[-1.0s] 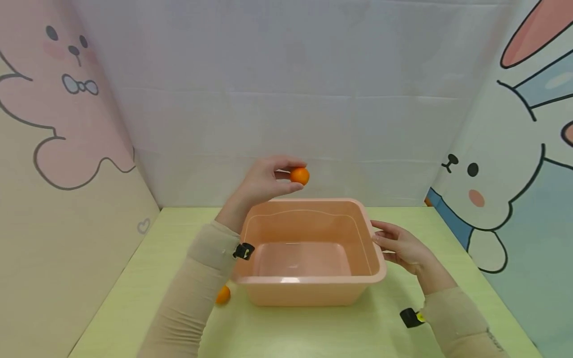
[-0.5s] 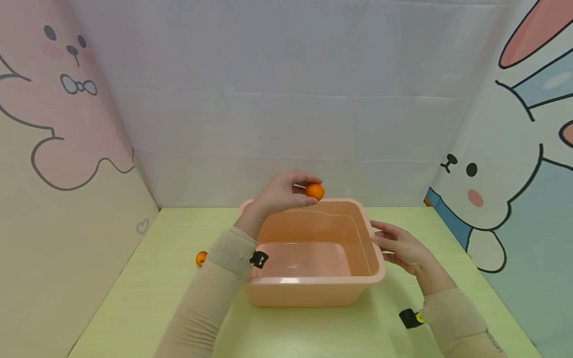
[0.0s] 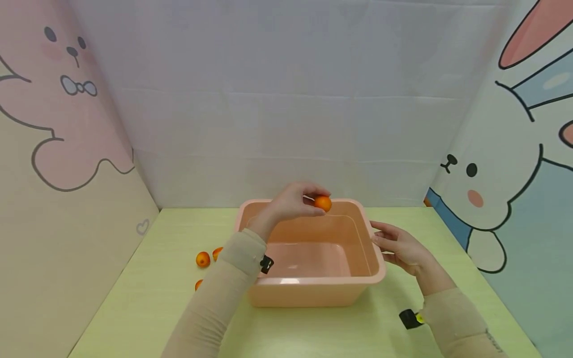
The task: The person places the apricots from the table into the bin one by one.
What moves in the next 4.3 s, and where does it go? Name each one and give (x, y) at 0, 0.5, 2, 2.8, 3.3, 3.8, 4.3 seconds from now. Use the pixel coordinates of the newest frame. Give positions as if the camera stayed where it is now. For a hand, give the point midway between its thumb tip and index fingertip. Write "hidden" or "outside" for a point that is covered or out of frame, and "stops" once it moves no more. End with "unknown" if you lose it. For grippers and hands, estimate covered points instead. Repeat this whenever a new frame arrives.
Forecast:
orange apricot: (322, 204) (326, 221) (317, 272) (317, 272) hidden hidden hidden
left hand: (326, 205) (329, 222) (330, 231) (292, 186) (210, 187) (171, 202) (180, 228)

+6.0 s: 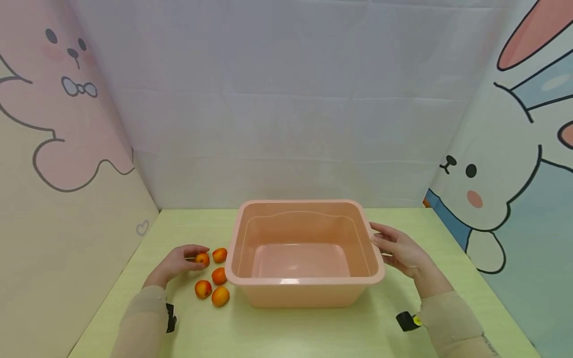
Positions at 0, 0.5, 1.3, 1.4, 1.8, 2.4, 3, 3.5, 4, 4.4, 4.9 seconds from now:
orange apricot: (202, 261) (200, 262) (191, 245) (191, 244) (197, 236) (213, 218) (232, 202) (245, 196) (267, 180) (295, 184) (323, 202)
left hand: (205, 258) (202, 260) (192, 243) (193, 242) (198, 234) (214, 217) (232, 202) (245, 196) (266, 181) (294, 185) (321, 204)

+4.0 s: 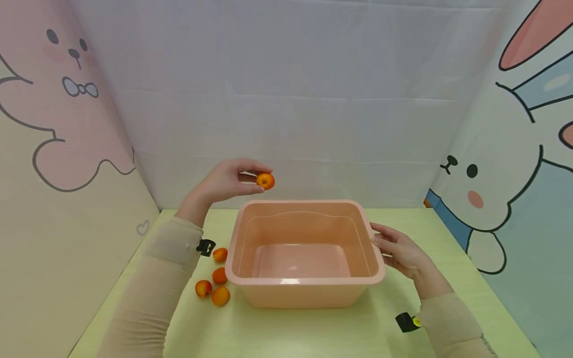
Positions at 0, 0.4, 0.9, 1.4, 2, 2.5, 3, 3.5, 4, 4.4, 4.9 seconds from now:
orange apricot: (266, 181) (295, 185) (322, 203) (332, 213) (336, 227) (337, 234) (336, 241) (306, 253) stops
left hand: (266, 182) (294, 185) (321, 205) (331, 216) (334, 229) (335, 236) (335, 242) (338, 238) (337, 218) (319, 194) (284, 183)

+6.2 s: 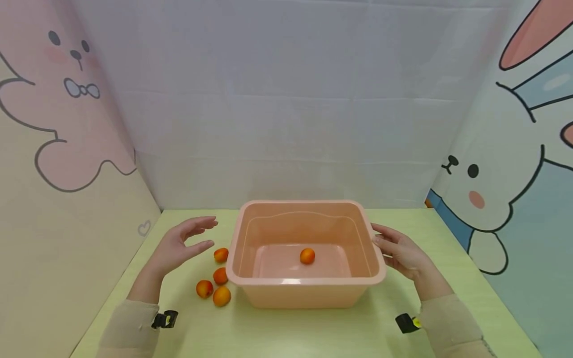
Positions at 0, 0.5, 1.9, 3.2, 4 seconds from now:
red-yellow apricot: (204, 288) (204, 288) (204, 288) (205, 290) (196, 266)
left hand: (212, 231) (207, 252) (203, 280) (203, 288) (196, 266)

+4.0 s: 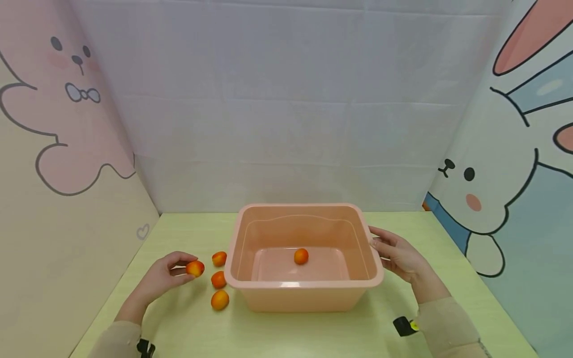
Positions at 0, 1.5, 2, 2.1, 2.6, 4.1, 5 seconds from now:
red-yellow apricot: (195, 268) (239, 207) (271, 196) (278, 195) (306, 201) (322, 235) (285, 259)
left hand: (195, 269) (238, 209) (270, 199) (278, 197) (306, 202) (322, 237) (321, 231)

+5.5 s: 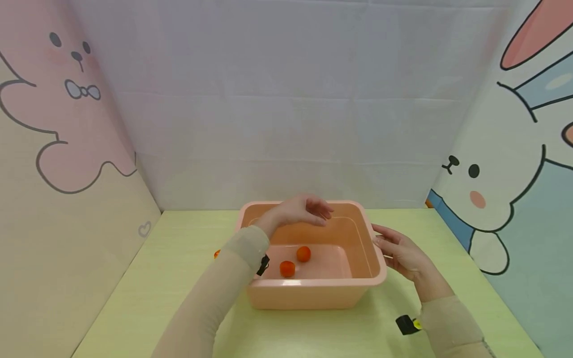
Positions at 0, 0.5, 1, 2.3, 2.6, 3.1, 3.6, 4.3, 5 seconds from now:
left hand: (327, 218) (323, 206) (298, 193) (220, 207) (213, 219) (212, 238) (216, 244) (220, 249) (222, 252)

